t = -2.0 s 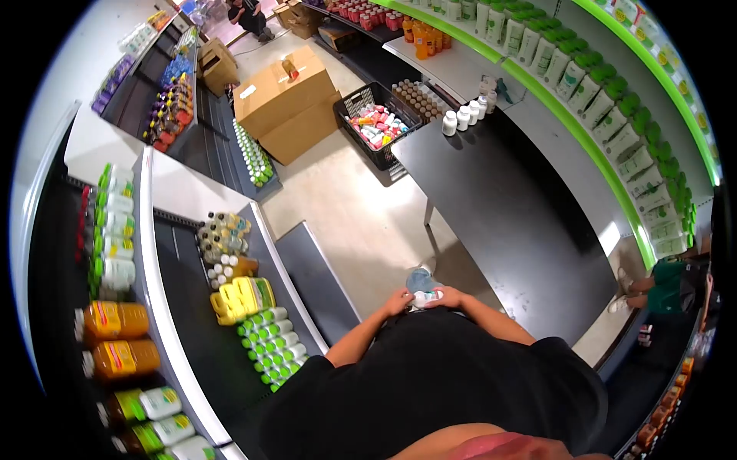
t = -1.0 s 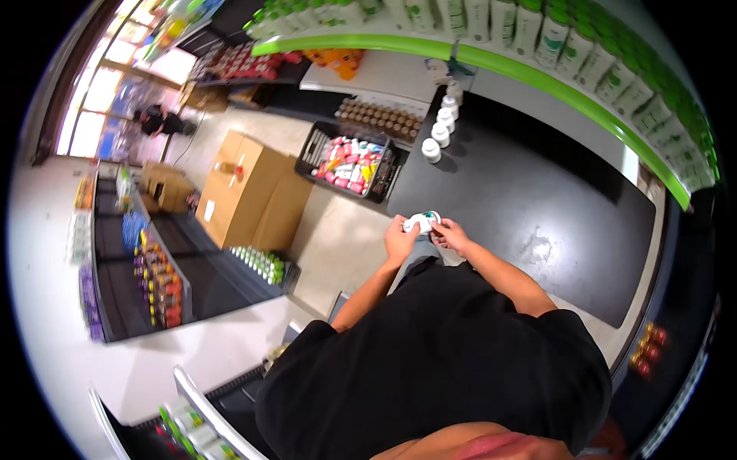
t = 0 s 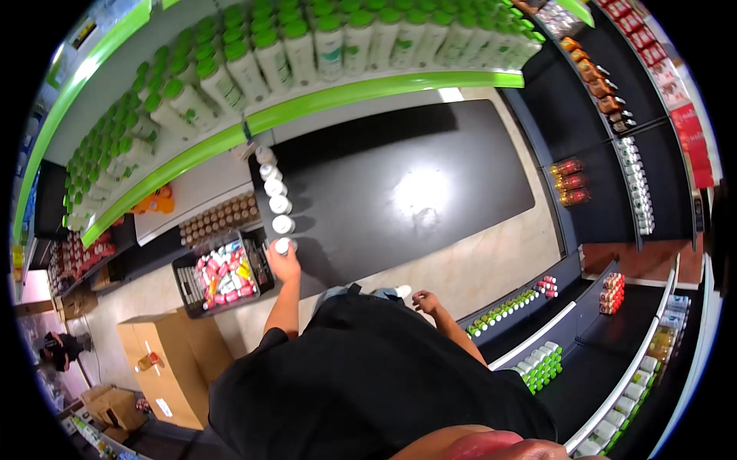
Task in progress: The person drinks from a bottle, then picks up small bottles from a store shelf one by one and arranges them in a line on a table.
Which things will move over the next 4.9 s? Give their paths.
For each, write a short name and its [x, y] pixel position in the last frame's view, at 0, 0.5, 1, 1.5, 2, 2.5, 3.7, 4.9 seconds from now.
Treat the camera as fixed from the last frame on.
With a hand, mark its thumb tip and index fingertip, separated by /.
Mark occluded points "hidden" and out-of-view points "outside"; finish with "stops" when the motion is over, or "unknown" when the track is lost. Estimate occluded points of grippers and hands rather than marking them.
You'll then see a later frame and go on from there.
small white bottle with green label: [283, 246] [304, 242] stops
left hand: [290, 243]/[278, 241] [340, 269]/[319, 265] [507, 251]/[504, 243] [528, 313]/[524, 312] [547, 242]/[542, 241] [553, 224]/[549, 224] [621, 227]/[619, 228] [659, 231]/[661, 230]
right hand: [413, 296]/[412, 297] [479, 311]/[477, 311] [468, 361]/[464, 360] [538, 341]/[537, 340] [526, 322]/[522, 322] [597, 264]/[595, 265] [623, 233]/[622, 232] [650, 228]/[652, 231]

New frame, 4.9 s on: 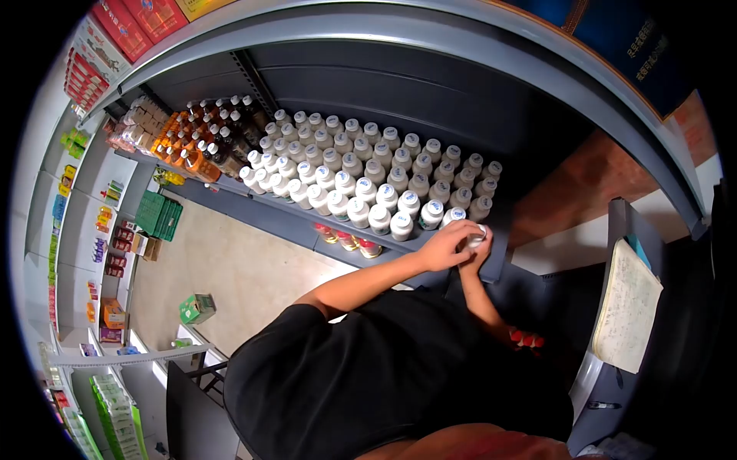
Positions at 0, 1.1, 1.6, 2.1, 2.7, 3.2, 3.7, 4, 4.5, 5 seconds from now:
small white bottle with green label: [476, 237] [320, 300] [277, 341] [246, 366] [254, 397] [276, 439] outside outside outside outside
left hand: [472, 254]/[482, 234] [313, 300]/[306, 298] [265, 344]/[267, 345] [235, 367]/[241, 369] [242, 403]/[255, 403] [267, 452]/[275, 443] outside outside outside outside
right hand: [462, 233]/[481, 226] [315, 319]/[315, 307] [280, 352]/[279, 348] [237, 375]/[242, 373] [251, 401]/[256, 403] [271, 441]/[276, 439] outside outside outside outside

